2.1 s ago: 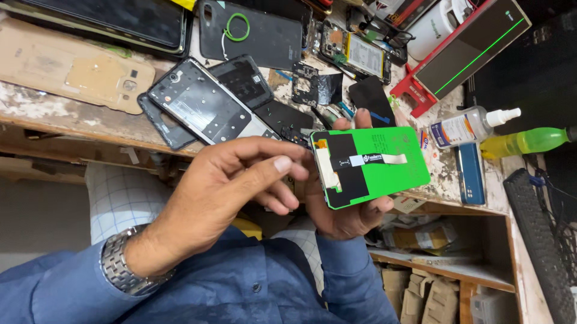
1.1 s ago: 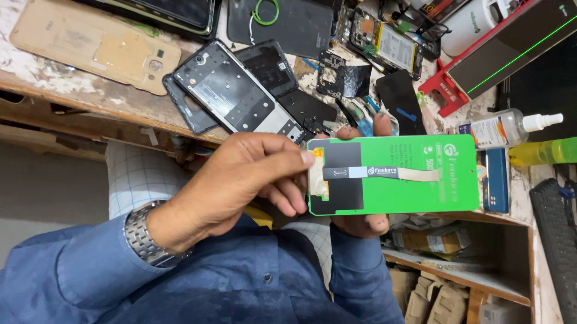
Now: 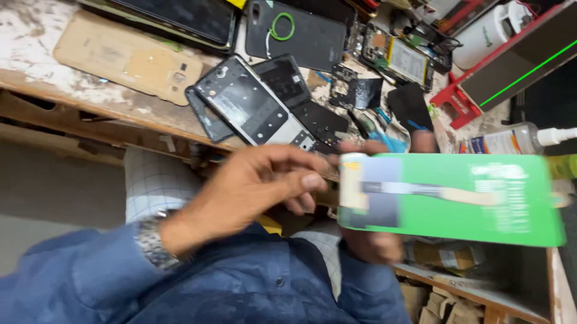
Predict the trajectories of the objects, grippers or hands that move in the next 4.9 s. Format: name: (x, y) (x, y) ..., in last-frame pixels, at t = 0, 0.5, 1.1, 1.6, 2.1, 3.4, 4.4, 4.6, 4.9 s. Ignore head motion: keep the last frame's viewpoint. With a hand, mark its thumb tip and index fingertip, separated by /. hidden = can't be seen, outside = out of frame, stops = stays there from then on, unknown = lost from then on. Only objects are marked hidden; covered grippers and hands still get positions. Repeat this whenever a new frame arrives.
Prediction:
green-backed replacement phone screen: (446, 198) (501, 154) (497, 162) (495, 172) (475, 204) (388, 203) (395, 189) (381, 201) (382, 203)
opened phone body with battery: (254, 106) (252, 115) (252, 112) (264, 101) (225, 53) (267, 99) stops
left hand: (316, 182)/(326, 168) (197, 115)/(253, 43) (195, 99)/(247, 48) (221, 116)/(257, 26) outside outside/(278, 8) outside/(276, 15) outside/(273, 16) outside/(271, 12)
right hand: (379, 234)/(425, 140) (410, 212)/(464, 168) (419, 227)/(459, 175) (421, 237)/(447, 181) (390, 273)/(399, 167) (308, 312)/(305, 181) (304, 303)/(305, 177) (300, 307)/(298, 190) (303, 303)/(305, 186)

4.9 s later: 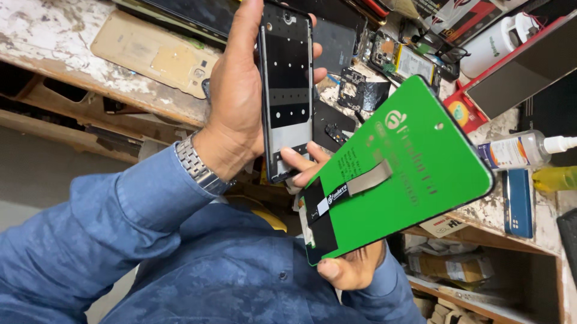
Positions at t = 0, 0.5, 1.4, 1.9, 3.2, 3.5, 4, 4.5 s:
green-backed replacement phone screen: (395, 176) (389, 170) (387, 168) (371, 185) (378, 172) (375, 166) (351, 174) (400, 125)
opened phone body with battery: (288, 90) (286, 93) (284, 95) (282, 94) (281, 95) (281, 96) (279, 104) (263, 90)
left hand: outside/(299, 15) outside/(300, 23) outside/(298, 23) outside/(292, 20) (240, 1)/(283, 20) (238, 1)/(279, 17) (233, 6)/(285, 18) (202, 10)/(270, 26)
right hand: (323, 264)/(325, 165) (313, 260)/(321, 167) (318, 254)/(312, 161) (301, 268)/(307, 168) (305, 260)/(313, 162) (302, 252)/(308, 159) (303, 254)/(316, 154) (359, 214)/(414, 141)

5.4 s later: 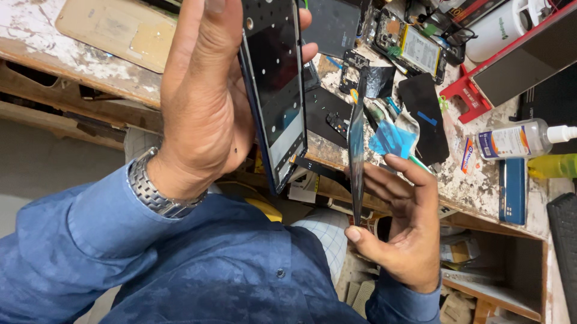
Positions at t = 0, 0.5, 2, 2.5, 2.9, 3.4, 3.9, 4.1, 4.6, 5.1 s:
green-backed replacement phone screen: (357, 148) (352, 150) (310, 119) (316, 127) (306, 119) (303, 111) (304, 110) (305, 111) (302, 113) (319, 116)
opened phone body with battery: (273, 86) (284, 88) (286, 105) (286, 115) (287, 108) (291, 110) (295, 109) (296, 110) (294, 111) (313, 116)
left hand: (210, 24)/outside (236, 40)/(262, 1) (269, 54)/(278, 3) (261, 58)/(279, 6) (265, 52)/(283, 2) (271, 64)/(287, 11) (271, 67)/(294, 15) (274, 65)/(296, 17) (269, 57)/(290, 21) (316, 57)/(296, 6)
right hand: (348, 229)/(392, 159) (346, 227)/(393, 157) (296, 193)/(328, 135) (295, 200)/(329, 143) (292, 197)/(323, 140) (288, 195)/(315, 138) (283, 197)/(311, 137) (282, 197)/(311, 135) (284, 192)/(311, 134) (304, 195)/(321, 133)

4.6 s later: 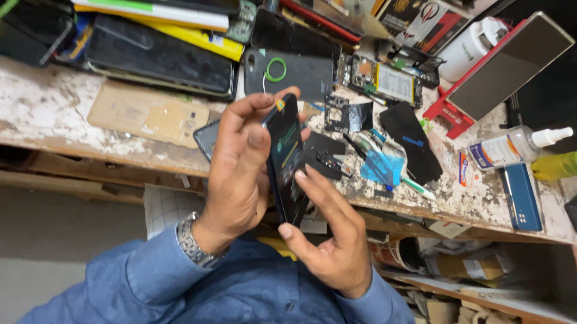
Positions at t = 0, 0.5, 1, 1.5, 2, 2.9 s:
green-backed replacement phone screen: (288, 162) (303, 163) hidden hidden hidden hidden
opened phone body with battery: (282, 162) (298, 163) (332, 153) (312, 149) (306, 155) (307, 180)
left hand: (255, 133)/(269, 100) (287, 130)/(272, 89) (323, 166)/(326, 132) (306, 159)/(306, 125) (302, 166)/(301, 130) (308, 187)/(302, 160)
right hand: (286, 227)/(300, 176) (301, 227)/(310, 173) (394, 189)/(334, 171) (334, 213)/(328, 177) (315, 219)/(349, 150) (326, 168)/(333, 141)

